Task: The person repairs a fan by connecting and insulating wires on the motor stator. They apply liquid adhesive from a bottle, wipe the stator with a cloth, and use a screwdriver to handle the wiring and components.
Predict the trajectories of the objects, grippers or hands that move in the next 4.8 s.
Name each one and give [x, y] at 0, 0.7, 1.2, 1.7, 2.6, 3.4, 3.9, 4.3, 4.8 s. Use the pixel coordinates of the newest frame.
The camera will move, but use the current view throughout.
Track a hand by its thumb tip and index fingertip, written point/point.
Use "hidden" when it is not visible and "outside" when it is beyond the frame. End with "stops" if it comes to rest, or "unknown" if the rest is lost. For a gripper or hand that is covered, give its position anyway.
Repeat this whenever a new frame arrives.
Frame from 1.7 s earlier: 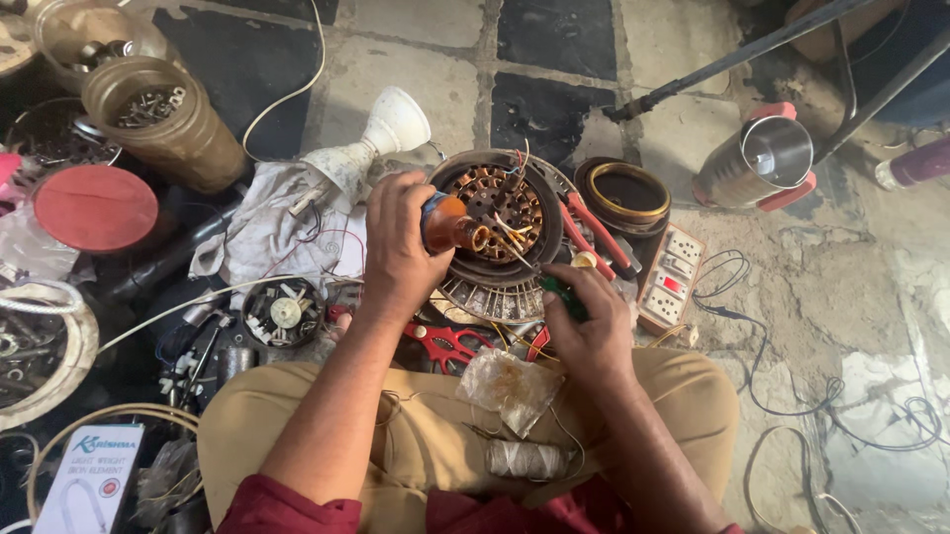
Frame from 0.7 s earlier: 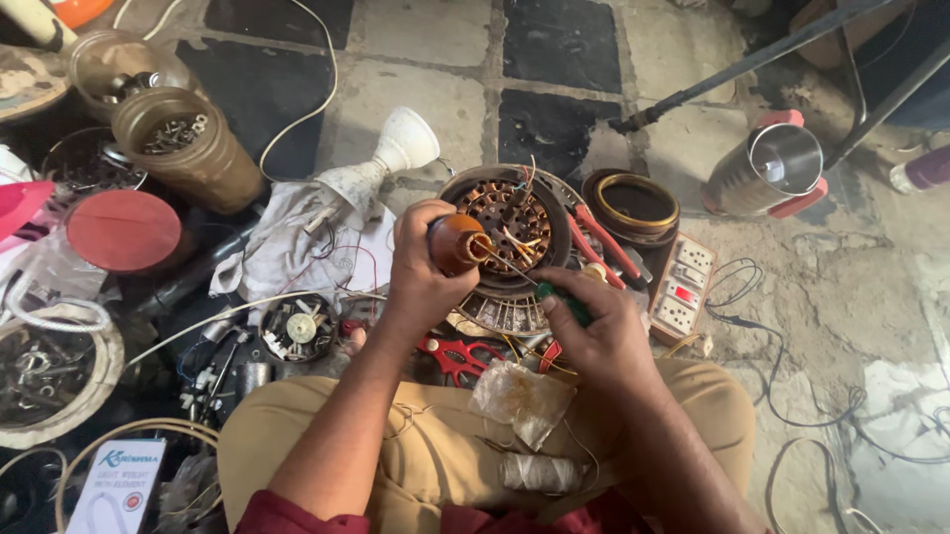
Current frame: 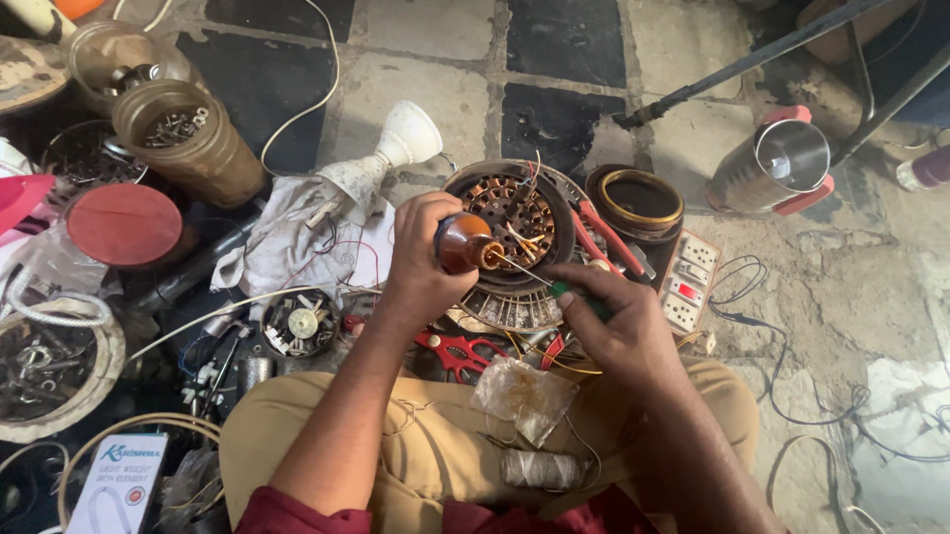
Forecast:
brown adhesive bottle: [466, 243] [463, 247] [423, 226] [437, 232] [440, 233] [445, 237] [449, 239] stops
green-handled screwdriver: [555, 286] [571, 277] [554, 291] [576, 295] [564, 303] [554, 296] [557, 291] [567, 291] [562, 276]
left hand: [471, 258]/[454, 207] [478, 267]/[459, 213] [434, 235]/[407, 194] [443, 239]/[421, 200] [447, 244]/[427, 201] [450, 245]/[432, 203] stops
right hand: [566, 300]/[552, 274] [593, 285]/[571, 274] [557, 296]/[552, 279] [578, 303]/[578, 281] [566, 314]/[566, 291] [558, 308]/[558, 284] [560, 304]/[561, 282] [567, 307]/[571, 287] [564, 294]/[567, 272]

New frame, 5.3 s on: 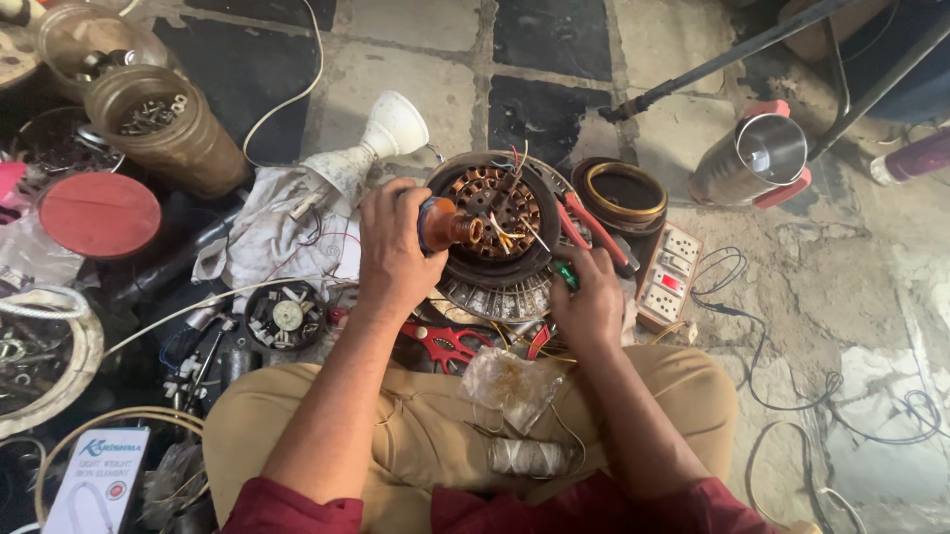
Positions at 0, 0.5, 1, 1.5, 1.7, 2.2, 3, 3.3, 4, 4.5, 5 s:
brown adhesive bottle: [445, 225] [447, 224] [416, 212] [357, 211] [358, 211] [355, 210] [359, 238] [359, 244] [371, 250] [363, 256] [363, 256]
green-handled screwdriver: [555, 261] [558, 254] [570, 266] [558, 283] [564, 299] [549, 303] [555, 287] [549, 289] [569, 248] [562, 238] [580, 254]
left hand: [443, 241]/[427, 190] [444, 243]/[426, 190] [443, 234]/[399, 185] [398, 227]/[334, 191] [397, 228]/[335, 193] [394, 229]/[335, 197] [386, 258]/[344, 235] [380, 267]/[344, 238] [377, 258]/[322, 221] [493, 272]/[448, 190] [487, 272]/[446, 190]
right hand: [561, 277]/[560, 253] [568, 277]/[567, 252] [572, 287]/[578, 263] [558, 299]/[562, 276] [565, 311]/[568, 287] [550, 317]/[553, 290] [553, 310]/[561, 286] [552, 301]/[553, 283] [566, 255]/[571, 231] [560, 246]/[558, 222] [580, 269]/[582, 242]

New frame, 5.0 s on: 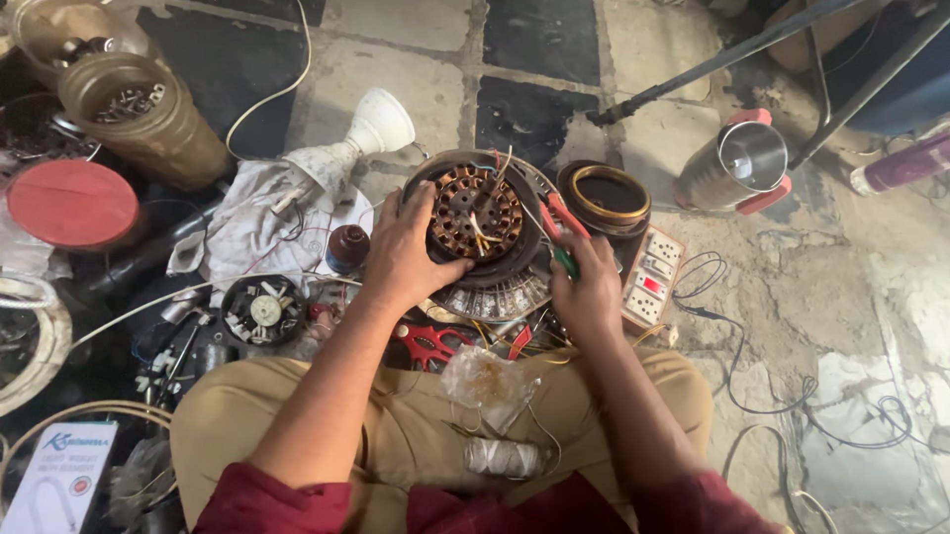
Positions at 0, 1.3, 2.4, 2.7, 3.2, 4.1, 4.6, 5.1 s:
green-handled screwdriver: [557, 249] [539, 271] [528, 249] [532, 257] [562, 280] [532, 284] stops
stained translucent wiping cloth: [487, 384] [487, 384] [487, 384] [487, 384] [487, 384] [495, 401] [314, 324] [305, 312]
fan motor stator with copper coils: [475, 214] [463, 213] [464, 210] [465, 209] [461, 215] [470, 234] stops
spool of white thread: [503, 457] [503, 457] [503, 457] [503, 457] [503, 457] [503, 457] [512, 477] [509, 480]
left hand: [465, 266]/[424, 182] [460, 266]/[415, 182] [461, 264]/[416, 183] [463, 263]/[416, 183] [460, 267]/[410, 187] [454, 390]/[441, 381] [340, 321]/[308, 307] [499, 446]/[494, 437]
right hand: [557, 264]/[559, 236] [547, 271]/[545, 256] [531, 257]/[529, 232] [539, 276]/[538, 248] [557, 286]/[562, 262] [568, 296]/[577, 265] [537, 451]/[541, 425] [587, 423]/[589, 414]

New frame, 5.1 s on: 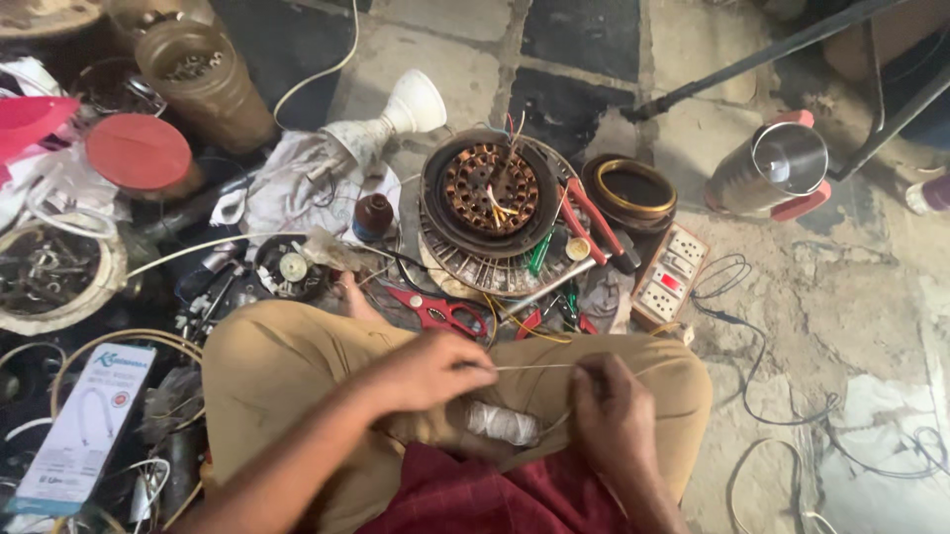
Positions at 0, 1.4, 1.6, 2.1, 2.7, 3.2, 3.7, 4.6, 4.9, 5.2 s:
left hand: [489, 379]/[487, 374] [457, 321]/[459, 309] [457, 315]/[463, 302] [452, 291]/[449, 279] [447, 280]/[434, 277] [454, 247]/[441, 246] [504, 180]/[507, 161] stops
right hand: [576, 374]/[580, 368] [512, 316]/[522, 277] [485, 327]/[479, 319] [497, 335]/[495, 335] [493, 333]/[494, 326] [523, 326]/[520, 328] [538, 273]/[543, 269] [534, 254]/[540, 258] [532, 250]/[538, 253] [530, 244]/[537, 245]

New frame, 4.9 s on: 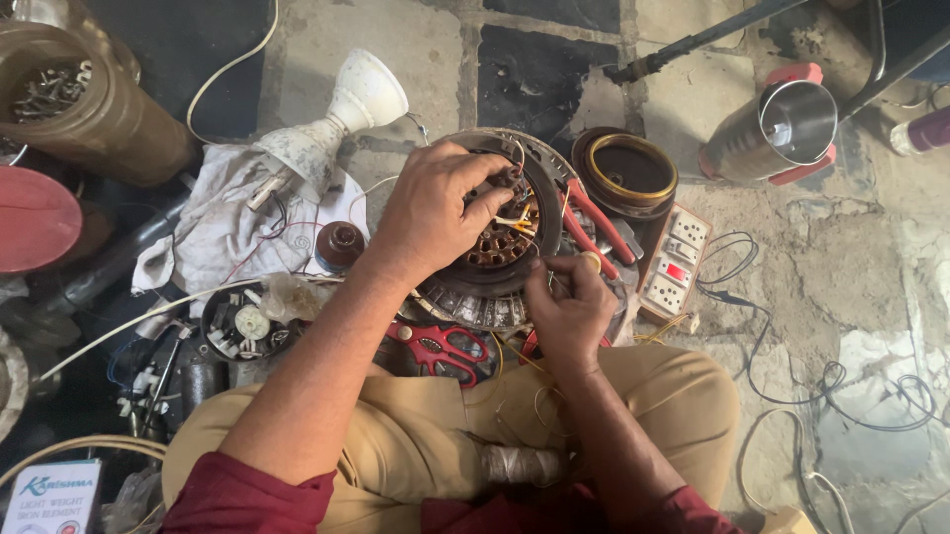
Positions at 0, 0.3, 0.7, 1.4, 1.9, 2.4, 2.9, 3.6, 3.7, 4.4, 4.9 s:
fan motor stator with copper coils: [487, 215] [487, 216] [485, 216] [487, 220] [490, 178] [490, 178] [490, 178] [490, 178] [490, 178] [472, 214] [470, 212]
left hand: [509, 196]/[504, 167] [508, 196]/[505, 166] [506, 196]/[502, 168] [503, 197]/[500, 168] [515, 248]/[551, 219] [500, 251]/[518, 228] [504, 247]/[504, 237] [457, 224]/[448, 223] [446, 208]/[431, 202] [480, 205]/[476, 181] [484, 208]/[478, 180]
right hand: [539, 264]/[546, 268] [537, 260]/[545, 259] [536, 258]/[547, 261] [542, 258]/[553, 261] [572, 253]/[575, 253] [543, 268]/[547, 265] [538, 271]/[542, 268] [537, 284]/[540, 278] [542, 285]/[548, 284] [519, 265]/[530, 271] [514, 258]/[524, 266]

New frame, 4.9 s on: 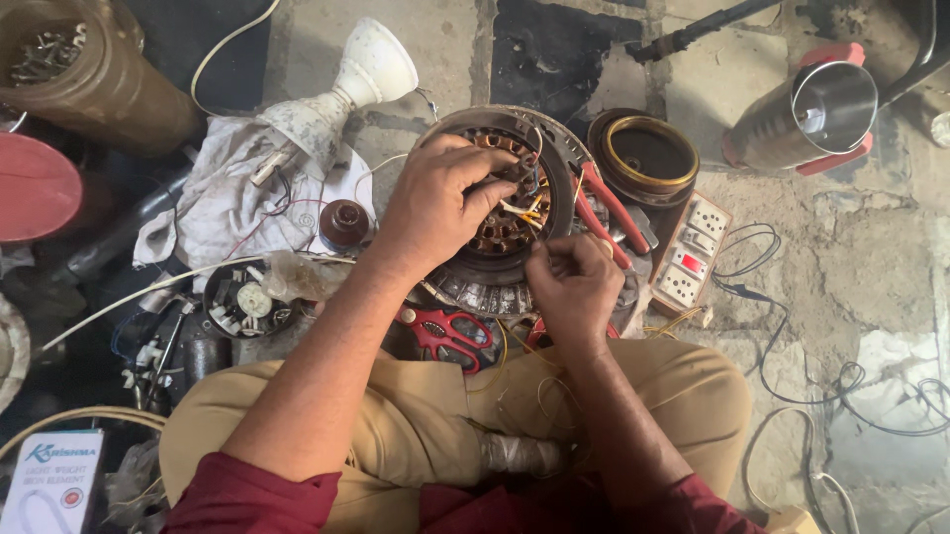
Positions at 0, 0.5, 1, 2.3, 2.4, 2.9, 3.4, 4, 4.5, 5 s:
left hand: [512, 191]/[507, 161] [512, 195]/[507, 170] [513, 195]/[508, 168] [514, 196]/[509, 169] [513, 196]/[509, 169] [515, 199]/[511, 171] [515, 200]/[510, 174] [514, 223]/[501, 193] [505, 255]/[503, 216] [507, 255]/[504, 212]

